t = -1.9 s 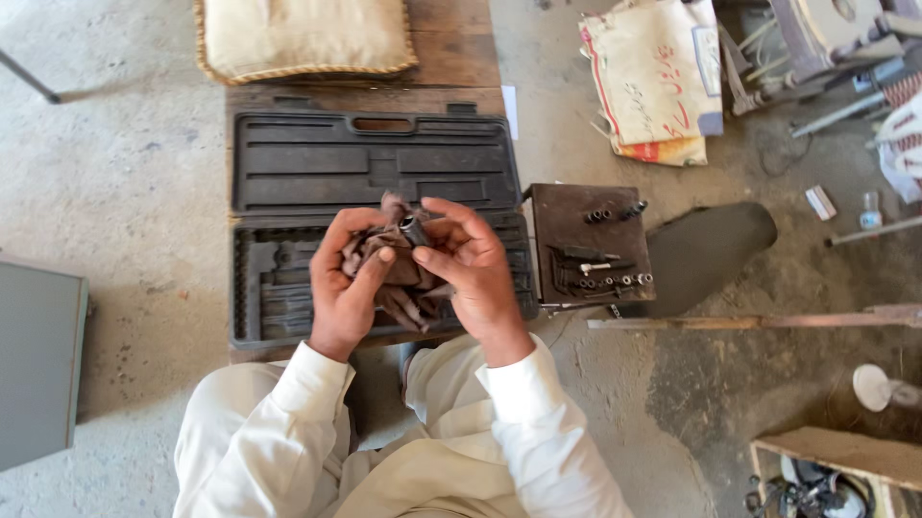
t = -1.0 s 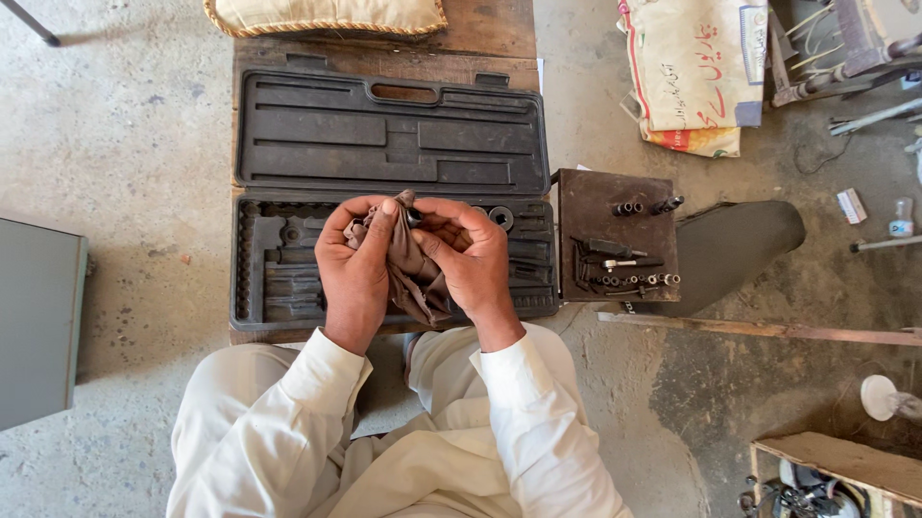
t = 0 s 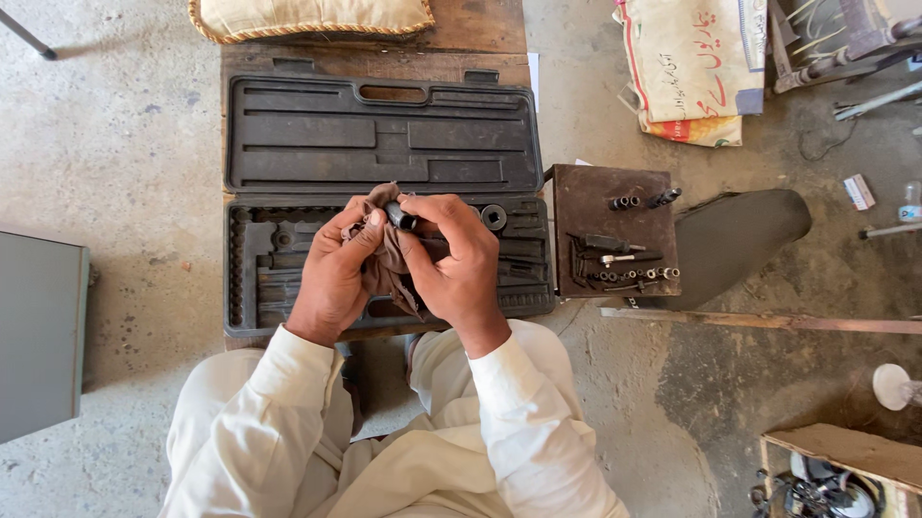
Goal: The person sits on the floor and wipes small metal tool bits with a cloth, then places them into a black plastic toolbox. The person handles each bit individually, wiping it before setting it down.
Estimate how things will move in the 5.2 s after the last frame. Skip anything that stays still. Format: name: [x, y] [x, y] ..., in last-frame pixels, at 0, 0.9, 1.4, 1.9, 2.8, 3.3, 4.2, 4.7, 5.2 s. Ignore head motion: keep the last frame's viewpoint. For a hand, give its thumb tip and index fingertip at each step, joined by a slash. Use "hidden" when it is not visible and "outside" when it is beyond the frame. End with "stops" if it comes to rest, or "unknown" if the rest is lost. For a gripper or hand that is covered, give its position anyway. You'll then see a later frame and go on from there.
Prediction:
brown cloth rag: [386, 256] [363, 225] [396, 242] [397, 223] [397, 233] [379, 235] [387, 236] [394, 241] [407, 242]
dark metal socket: [401, 216] [409, 204] [427, 206] hidden hidden [420, 214] [422, 206] [424, 213] [435, 224]
left hand: [378, 214]/[396, 195] [351, 190]/[357, 191] [388, 219]/[386, 209] [396, 231]/[398, 202] [390, 234]/[402, 204] [355, 189]/[364, 188] [390, 220]/[392, 204] [407, 228]/[405, 210] [416, 242]/[410, 220]
right hand: [404, 227]/[408, 204] [432, 210]/[417, 215] [415, 218]/[425, 191] [420, 219]/[414, 187] [433, 209]/[445, 188] [408, 219]/[447, 184] [416, 216]/[417, 195] [414, 221]/[420, 202] [452, 194]/[439, 213]

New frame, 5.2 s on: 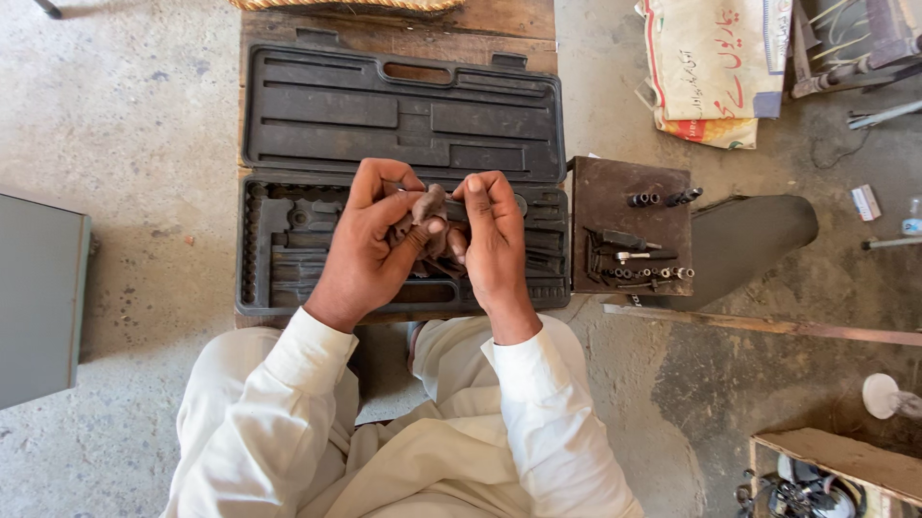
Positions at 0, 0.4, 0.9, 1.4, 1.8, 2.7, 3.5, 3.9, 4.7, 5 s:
brown cloth rag: [428, 227] [404, 219] [398, 217] [417, 217] [405, 220] [410, 224] [411, 229] [414, 240] [423, 226] [416, 227]
dark metal socket: [455, 210] [432, 190] [426, 192] [437, 197] [454, 176] [434, 190] [447, 187] [436, 189] hidden hidden
left hand: [437, 228]/[432, 205] [415, 200]/[412, 187] [411, 195]/[411, 184] [431, 209]/[415, 188] [391, 183]/[392, 173] [404, 194]/[414, 164] [400, 182]/[401, 160] [419, 194]/[414, 175] [427, 206]/[418, 176] [432, 209]/[415, 158]
right hand: [476, 181]/[460, 199] [428, 204]/[437, 181] [421, 213]/[445, 179] [462, 178]/[448, 226] [456, 190]/[458, 179] [427, 204]/[436, 178] [438, 200]/[458, 167] [429, 198]/[441, 176] [463, 187]/[438, 198] [463, 189]/[429, 214]

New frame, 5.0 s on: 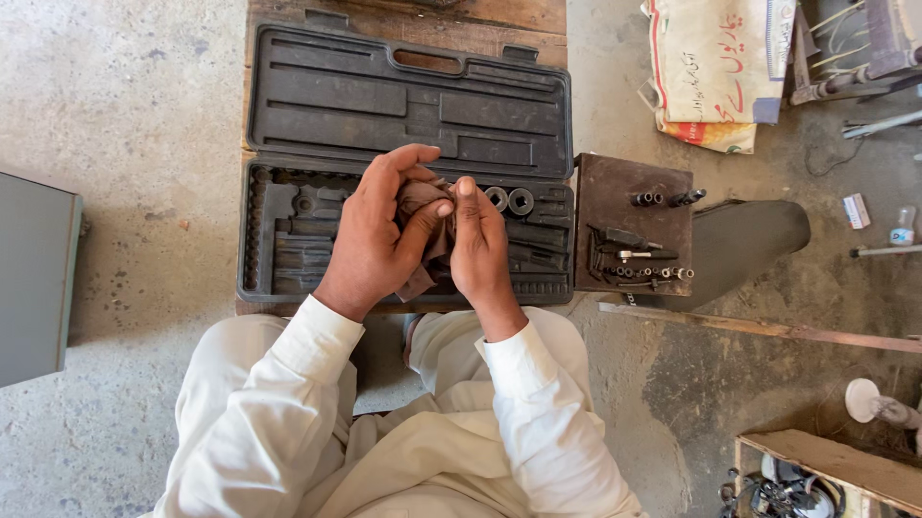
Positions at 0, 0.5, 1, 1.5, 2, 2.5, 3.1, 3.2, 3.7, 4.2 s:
brown cloth rag: [425, 223] [402, 231] [414, 266] [380, 250] [376, 250] [378, 248] [450, 251] [448, 246] [444, 245] [448, 235]
dark metal socket: hidden [469, 172] [419, 190] [399, 189] [394, 195] [372, 179] stops
dark metal socket: [654, 199] [654, 199] [654, 199] [654, 199] [654, 199] [654, 199] [654, 199] [654, 199] [708, 171] [533, 219]
left hand: [442, 205]/[428, 153] [388, 178]/[373, 162] [398, 286]/[385, 268] [357, 252]/[344, 234] [358, 248]/[343, 231] [369, 264]/[363, 220] [465, 244]/[463, 221] [459, 238]/[459, 222] [450, 226]/[454, 208] [428, 219]/[442, 190]
right hand: [473, 186]/[437, 210] [457, 182]/[471, 164] [423, 200]/[419, 171] [390, 198]/[387, 179] [388, 203]/[383, 190] [597, 153]/[609, 147] [669, 180]/[683, 155] [668, 177]/[683, 147] [700, 181]/[716, 161] [558, 225]/[548, 197]

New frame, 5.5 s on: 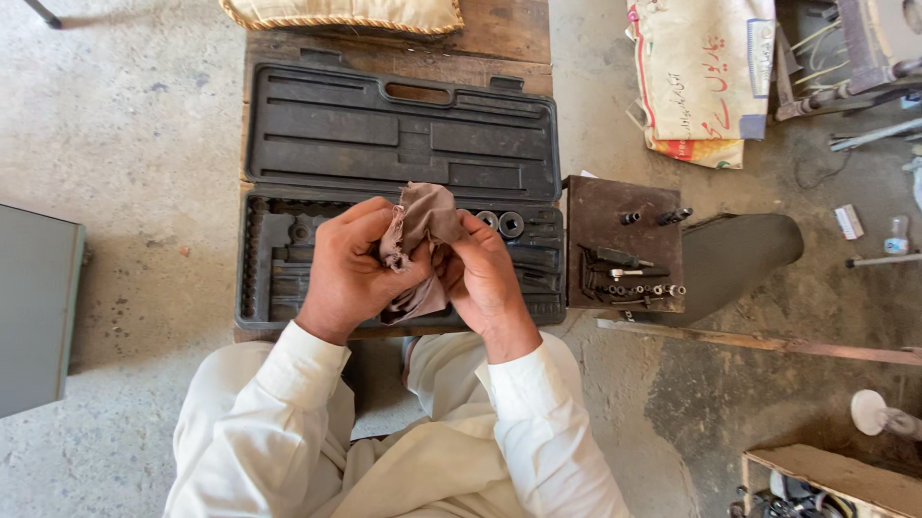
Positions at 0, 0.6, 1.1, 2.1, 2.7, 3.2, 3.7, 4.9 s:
brown cloth rag: [419, 242] [385, 236] [393, 192] [404, 204] [410, 206] [405, 203] [400, 208] [414, 206]
dark metal socket: hidden [446, 217] [453, 217] [443, 220] [445, 220] [447, 220] [466, 208] hidden
left hand: [421, 253]/[400, 239] [376, 207]/[381, 185] [402, 211]/[389, 206] [419, 224]/[423, 211] [428, 232]/[416, 215] [422, 224]/[421, 215] [389, 210]/[395, 186] [458, 253]/[454, 234]
right hand: [446, 228]/[439, 227] [439, 227]/[444, 201] [443, 223]/[460, 202] [429, 223]/[441, 204] [448, 217]/[446, 212] [433, 228]/[446, 208] [452, 213]/[469, 187] [481, 209]/[448, 237]

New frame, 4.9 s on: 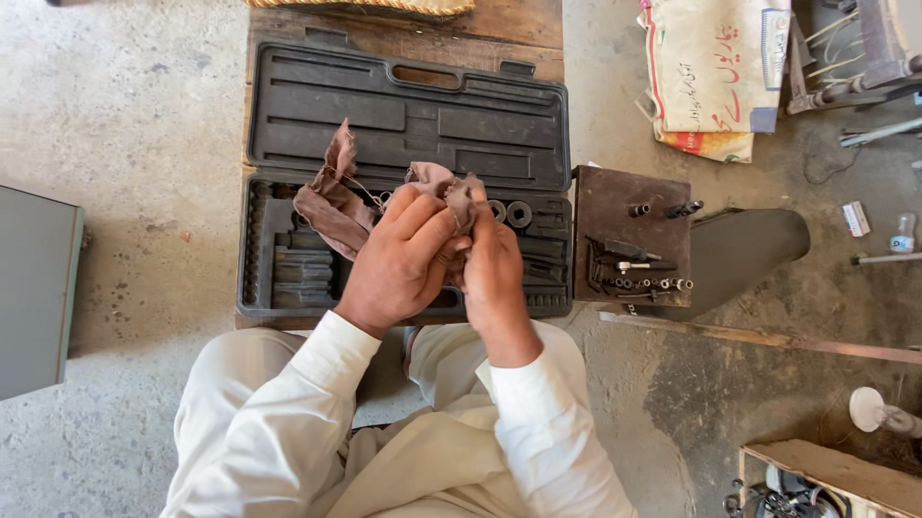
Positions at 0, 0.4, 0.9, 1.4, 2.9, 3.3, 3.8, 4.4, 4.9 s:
brown cloth rag: [418, 194] [352, 209] [395, 217] [414, 223] [424, 214] [397, 209] [423, 210] [415, 219] [419, 227]
dark metal socket: hidden hidden [451, 201] [451, 192] hidden [441, 205] hidden hidden [464, 181]
left hand: [463, 243]/[459, 223] [425, 196]/[426, 211] [366, 173]/[384, 175] [404, 205]/[417, 180] [412, 197]/[412, 205] [362, 174]/[368, 160] [410, 213]/[418, 194] [424, 211]/[423, 182] [412, 183]/[417, 186]
right hand: [486, 199]/[451, 227] [431, 217]/[435, 227] [439, 213]/[452, 187] [445, 212]/[468, 179] [437, 218]/[438, 214] [437, 211]/[446, 191] [445, 207]/[464, 188] [446, 210]/[451, 173] [455, 197]/[469, 156]

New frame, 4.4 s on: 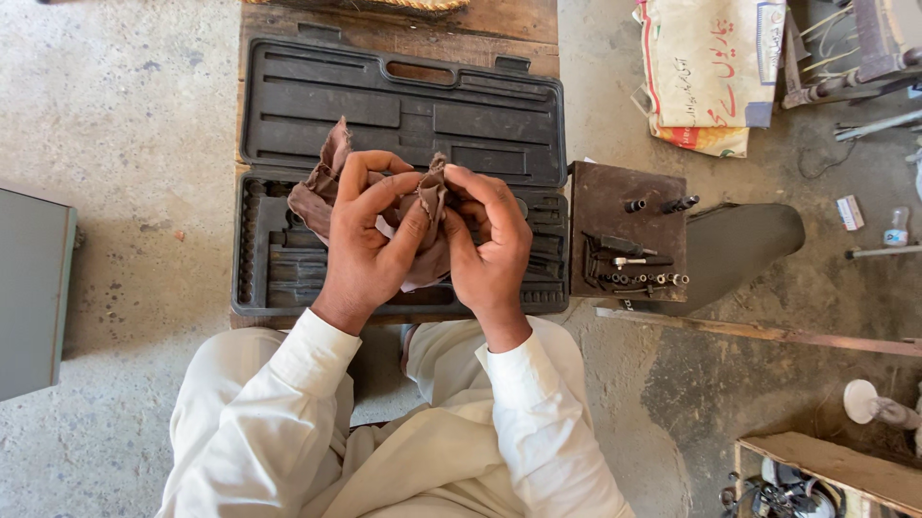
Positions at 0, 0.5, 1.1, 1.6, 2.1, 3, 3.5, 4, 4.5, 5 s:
brown cloth rag: [415, 216] [418, 224] [437, 230] [431, 231] [434, 233] [432, 231] [432, 235] [412, 221] [419, 237] [412, 240]
left hand: [424, 208]/[422, 179] [411, 180]/[417, 183] [436, 203]/[438, 188] [438, 209]/[435, 186] [435, 217]/[442, 193] [432, 198]/[431, 184] [426, 221]/[432, 199] [395, 170]/[407, 161] [428, 201]/[425, 195] [413, 205]/[410, 189]
right hand: [446, 206]/[451, 169] [455, 193]/[469, 152] [469, 189]/[479, 165] [448, 200]/[458, 178] [488, 183]/[457, 215] [453, 198]/[461, 175] [477, 181]/[453, 200] [445, 198]/[471, 170] [442, 211]/[442, 176] [446, 214]/[432, 186]

